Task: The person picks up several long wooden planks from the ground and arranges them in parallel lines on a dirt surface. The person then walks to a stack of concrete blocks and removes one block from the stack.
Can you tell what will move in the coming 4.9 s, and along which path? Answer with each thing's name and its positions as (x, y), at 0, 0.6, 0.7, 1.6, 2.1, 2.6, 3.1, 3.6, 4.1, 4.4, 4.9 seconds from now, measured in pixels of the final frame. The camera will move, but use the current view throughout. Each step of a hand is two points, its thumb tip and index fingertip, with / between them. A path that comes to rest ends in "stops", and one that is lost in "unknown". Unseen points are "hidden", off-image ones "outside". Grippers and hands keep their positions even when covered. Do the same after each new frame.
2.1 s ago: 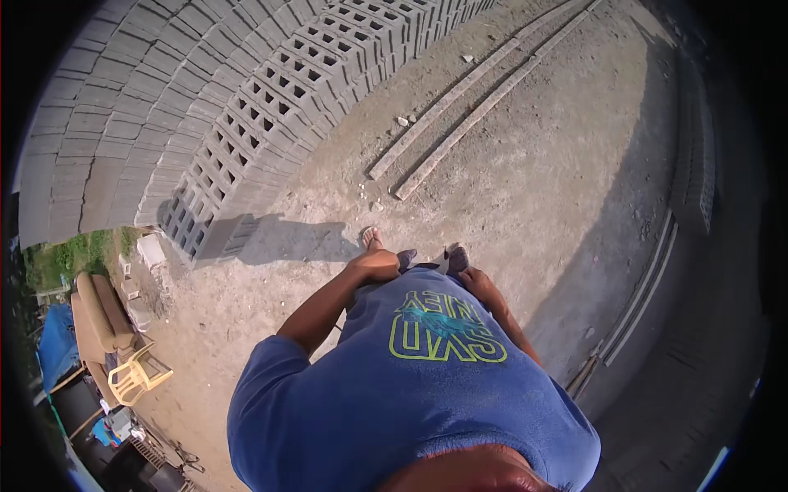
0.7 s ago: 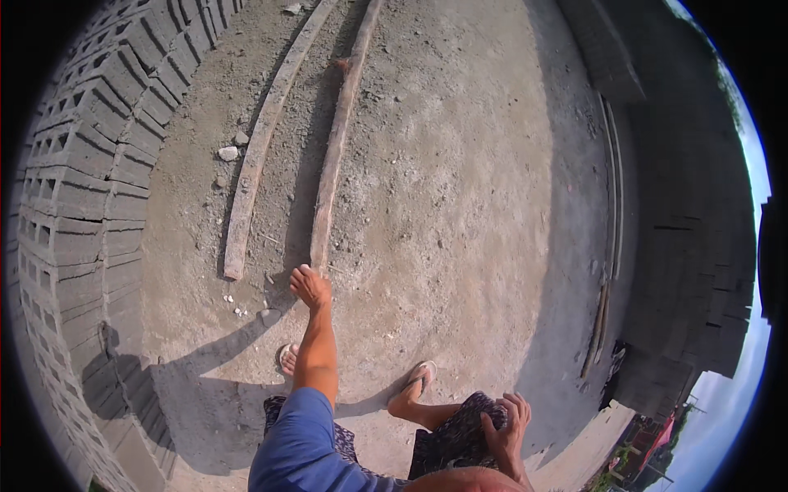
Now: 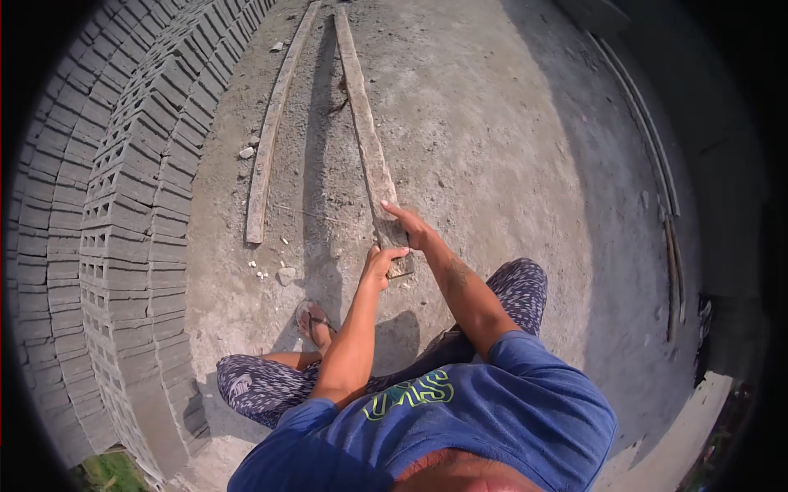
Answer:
weathered wooden plank with a splintered end: (363, 121) (391, 131) (395, 125) (386, 115) (387, 126) (389, 130) (394, 120) stops
weathered wooden plank: (275, 108) (275, 108) (275, 108) (275, 108) (275, 108) (275, 108) (275, 108) (286, 114) (305, 98) (339, 126) (336, 134)
left hand: (406, 248)/(398, 243) (423, 285)/(397, 281) (420, 281)/(395, 276) (403, 260)/(377, 243) (408, 266)/(382, 248) (407, 269)/(380, 252) (314, 233)/(288, 227) (278, 232)/(261, 224) (311, 214)/(286, 192) (360, 281)/(331, 259) (363, 297)/(336, 280)
right hand: (384, 205)/(379, 217) (392, 249)/(397, 244) (392, 246)/(398, 242) (400, 238)/(392, 252) (411, 249)/(409, 261) (398, 246)/(399, 245) (389, 234)/(416, 210) (391, 233)/(413, 213) (384, 232)/(406, 213) stops

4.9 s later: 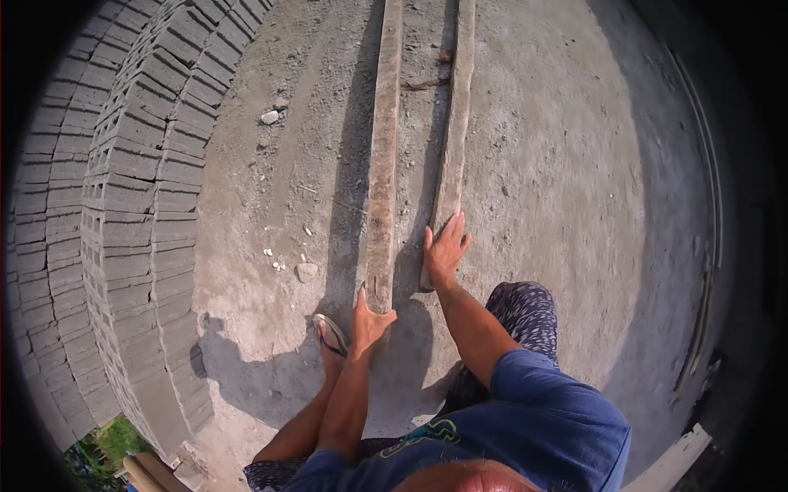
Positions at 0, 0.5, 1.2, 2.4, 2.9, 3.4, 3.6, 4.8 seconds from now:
weathered wooden plank: (387, 113) (411, 136) (379, 114) (374, 160) (373, 151) (377, 111) (389, 108) (381, 87)
left hand: (393, 310)/(365, 284) (397, 347)/(372, 322) (376, 262)/(349, 244) (372, 264)/(354, 239) (368, 263)/(345, 234) (369, 273)/(345, 245) (375, 273)/(351, 244) (256, 242)/(261, 218)
right hand: (429, 229)/(458, 214) (428, 229)/(456, 215) (427, 231)/(457, 212) (428, 257)/(466, 230) unknown

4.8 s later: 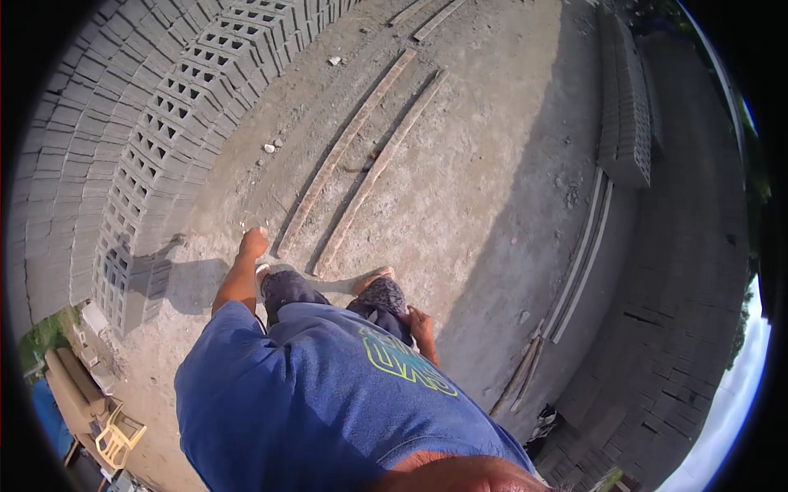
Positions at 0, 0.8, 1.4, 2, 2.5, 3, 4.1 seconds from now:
flat mottled wooden plank: (441, 16) (441, 16) (441, 16) (441, 16) (441, 16) (441, 16) (424, 33)
left hand: (262, 239)/(264, 230) (485, 118)/(485, 119) (472, 73)/(464, 76) (467, 49)/(459, 54) (483, 62)/(483, 70) (434, 78)/(441, 99) (436, 85)/(443, 89)
right hand: (410, 309)/(405, 307) (538, 201)/(534, 204) (570, 63)/(566, 61) (511, 18)/(504, 18) (454, 8)/(441, 7) (413, 62)/(394, 57) (405, 38)/(399, 34)

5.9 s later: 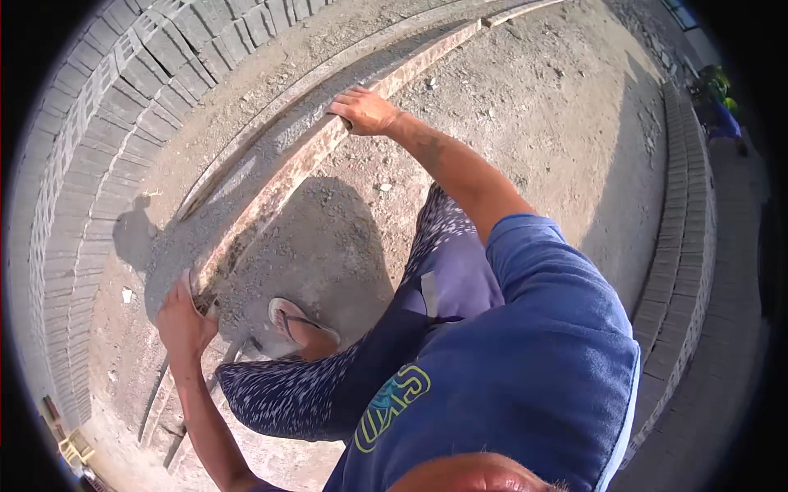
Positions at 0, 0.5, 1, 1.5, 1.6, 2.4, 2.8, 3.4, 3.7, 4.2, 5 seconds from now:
flat mottled wooden plank: (339, 125) (390, 189) (444, 228) (412, 211) (407, 212) (401, 197) (413, 208) (401, 189) (410, 200) (388, 205) (380, 214)
left hand: (212, 307)/(191, 266) (277, 344)/(263, 312) (343, 341)/(328, 315) (317, 335)/(301, 312) (314, 333)/(301, 310) (294, 315)/(280, 294) (295, 336)/(282, 314) (287, 332)/(273, 311) (288, 330)/(275, 308) stops
right hand: (347, 118)/(327, 107) (407, 194)/(385, 186) (446, 228)/(428, 222) (408, 213)/(389, 210) (407, 212)/(388, 206) (413, 185)/(396, 176) (442, 179)/(421, 171) (426, 166)/(403, 161) (434, 176)/(415, 169) (424, 164)/(407, 157) (419, 175)/(404, 166)

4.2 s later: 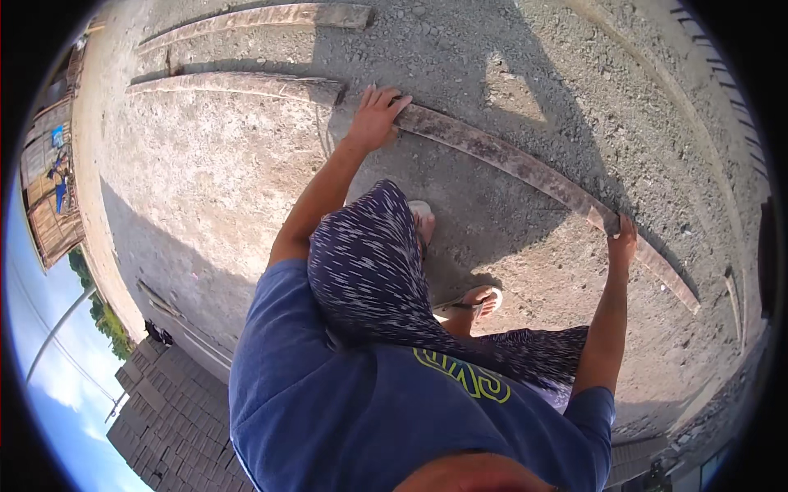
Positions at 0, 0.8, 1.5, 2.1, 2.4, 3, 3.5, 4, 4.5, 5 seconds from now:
flat mottled wooden plank: (560, 188) (547, 182) (548, 187) (569, 201) (582, 200) (589, 212) stops
long pale wooden plank: (665, 86) (665, 86) (665, 86) (665, 86) (665, 86) (665, 86) (716, 162) (730, 195) (731, 236) (664, 162)
left hand: (392, 124)/(412, 96) (389, 125)/(413, 102) (435, 112)/(435, 92) (427, 110)/(426, 93) (421, 105)/(419, 79) (597, 57)/(600, 46) (619, 63)/(633, 56) (636, 95)/(647, 73) (605, 153)/(615, 117) (599, 130)/(624, 116)
right hand: (616, 231)/(621, 211) (606, 228)/(613, 210) (603, 225)/(604, 205) (593, 221)/(597, 205) (586, 206)/(596, 192) (632, 205)/(649, 206) (632, 206)/(647, 209) (631, 201)/(649, 206) (662, 201)/(698, 222) (691, 212)/(695, 189)

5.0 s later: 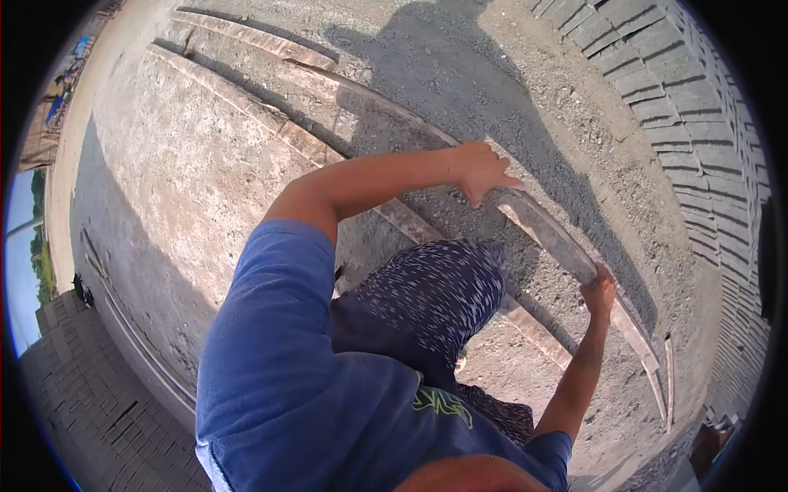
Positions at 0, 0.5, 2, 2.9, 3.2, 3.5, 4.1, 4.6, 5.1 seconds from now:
long pale wooden plank: (529, 215) (505, 231) (509, 222) (502, 213) (513, 200) (508, 218) (525, 229) (539, 244) (523, 253)
left hand: (477, 189)/(509, 180) (465, 211)/(490, 201) (471, 191)/(494, 173) (473, 199)/(495, 180) (494, 196)/(515, 178) (487, 208)/(510, 190) (481, 197)/(499, 178) (470, 192)/(490, 174) (462, 208)/(479, 189)
right hand: (589, 284)/(597, 263) (561, 311)/(568, 283) (560, 289)/(573, 270) (567, 291)/(578, 270) (578, 290)/(592, 270) (573, 302)/(585, 281) (568, 287)/(581, 270) (566, 284)/(572, 266) (555, 294)/(565, 276)

